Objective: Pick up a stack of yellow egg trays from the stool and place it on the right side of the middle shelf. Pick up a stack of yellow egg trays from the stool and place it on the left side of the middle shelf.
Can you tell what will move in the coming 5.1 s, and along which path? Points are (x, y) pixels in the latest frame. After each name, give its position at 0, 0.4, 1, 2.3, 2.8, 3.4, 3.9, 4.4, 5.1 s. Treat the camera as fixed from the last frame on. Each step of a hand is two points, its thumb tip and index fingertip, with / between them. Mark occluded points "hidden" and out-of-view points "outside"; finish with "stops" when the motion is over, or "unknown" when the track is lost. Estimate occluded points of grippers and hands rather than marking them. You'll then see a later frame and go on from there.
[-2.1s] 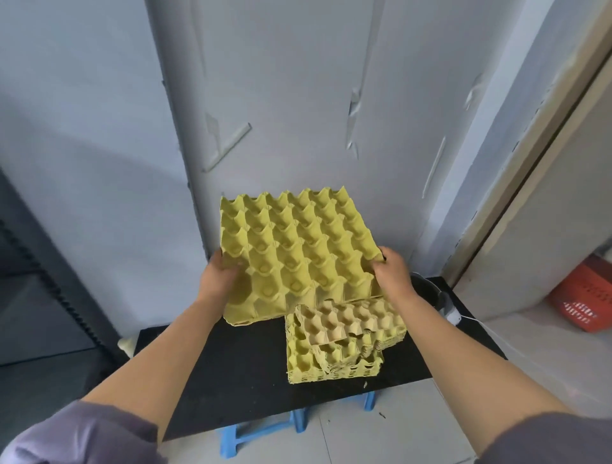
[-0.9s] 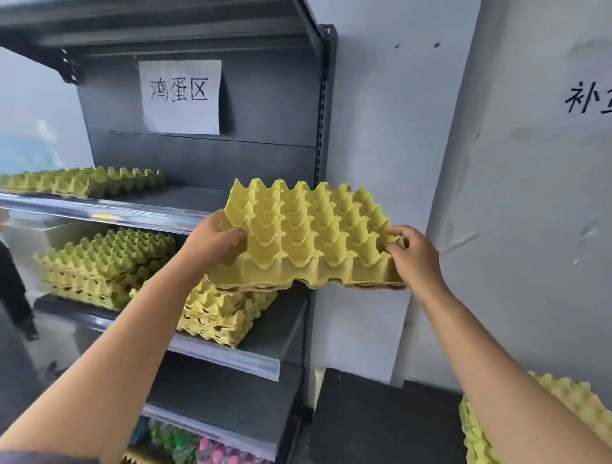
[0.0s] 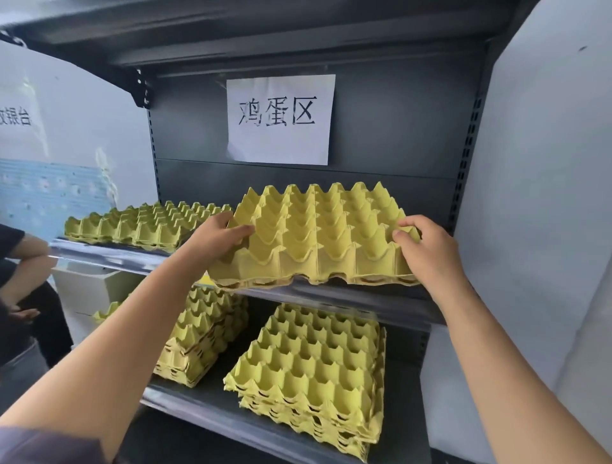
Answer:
yellow egg tray stack: (318, 235) (345, 250) (355, 252) hidden hidden hidden hidden hidden hidden
left hand: (254, 224)/(245, 222) (289, 226)/(284, 232) (297, 227)/(288, 229) outside outside outside outside outside outside
right hand: (398, 227)/(395, 218) (409, 240)/(408, 239) (421, 249)/(419, 245) outside outside outside outside outside outside

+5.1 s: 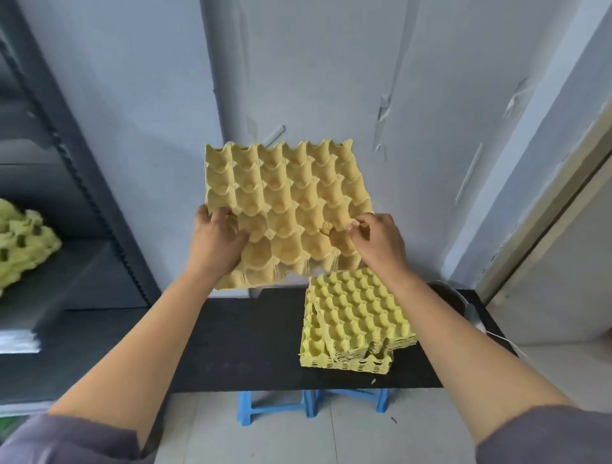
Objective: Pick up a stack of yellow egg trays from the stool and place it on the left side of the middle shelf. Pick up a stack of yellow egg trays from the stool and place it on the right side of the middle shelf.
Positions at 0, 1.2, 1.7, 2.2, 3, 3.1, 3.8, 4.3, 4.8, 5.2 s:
tan-yellow egg tray: (287, 210) outside outside outside outside outside outside outside outside outside
left hand: (246, 226)/(228, 206) outside outside outside outside outside outside outside outside outside
right hand: (350, 224)/(354, 219) outside outside outside outside outside outside outside outside outside

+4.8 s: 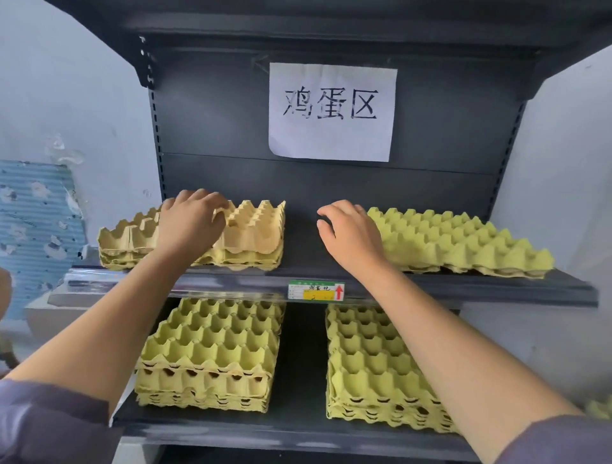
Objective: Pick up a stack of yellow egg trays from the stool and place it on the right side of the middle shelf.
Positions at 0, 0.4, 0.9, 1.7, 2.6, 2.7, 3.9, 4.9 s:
left hand: (219, 208)/(224, 201) (461, 235)/(461, 227) outside outside outside outside outside outside
right hand: (323, 216)/(320, 209) (580, 246)/(565, 237) outside outside outside outside outside outside

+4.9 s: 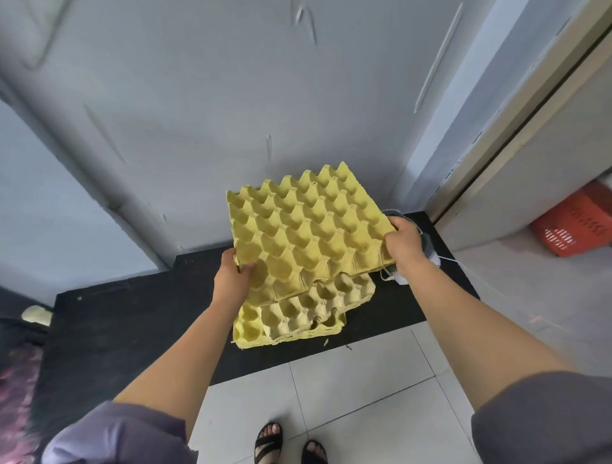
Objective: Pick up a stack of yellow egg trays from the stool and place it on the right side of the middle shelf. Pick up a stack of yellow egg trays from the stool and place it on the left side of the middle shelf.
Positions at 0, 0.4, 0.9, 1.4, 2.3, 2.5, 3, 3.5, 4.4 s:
yellow egg tray stack: (308, 230) (296, 191) (59, 146) hidden hidden hidden hidden hidden hidden
left hand: (250, 260)/(237, 248) (205, 229)/(193, 208) unknown
right hand: (390, 237)/(374, 221) (400, 210)/(388, 182) (384, 181)/(373, 94) unknown

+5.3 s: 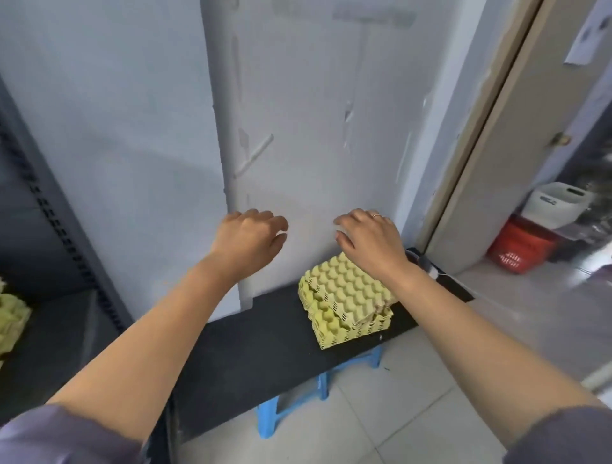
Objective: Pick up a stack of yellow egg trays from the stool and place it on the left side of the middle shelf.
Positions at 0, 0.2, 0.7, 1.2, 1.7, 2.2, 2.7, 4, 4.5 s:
pale yellow egg tray stack: (349, 285) (349, 285) (349, 285) (349, 285) (354, 281) (353, 283) (353, 282) (355, 272) (363, 249)
left hand: (284, 225)/(285, 219) (320, 233)/(319, 229) (347, 247)/(347, 247) (355, 276)/(348, 267) (343, 305)/(333, 286) (325, 304)/(322, 299) (327, 294)/(321, 294) (329, 286)/(325, 285) (331, 256)/(322, 254)
right hand: (338, 229)/(335, 217) (364, 239)/(363, 233) (383, 249)/(382, 247) (393, 268)/(389, 261) (389, 280)/(395, 270) (395, 285)/(395, 281) (391, 283)/(391, 280) (396, 274)/(388, 268) (408, 252)/(401, 249)

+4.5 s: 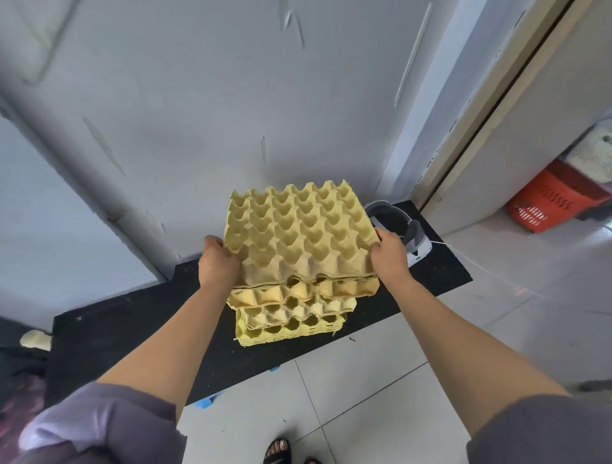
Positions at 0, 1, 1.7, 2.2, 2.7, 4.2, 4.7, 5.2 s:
pale yellow egg tray stack: (300, 234) (297, 270) (294, 261) (281, 249) outside hidden hidden hidden
left hand: (235, 248)/(223, 243) (251, 276)/(244, 280) (237, 278)/(233, 269) (185, 277)/(187, 262) outside unknown
right hand: (377, 243)/(369, 233) (349, 272)/(353, 270) (353, 264)/(355, 261) (373, 247)/(371, 243) (273, 218)/(280, 168) unknown

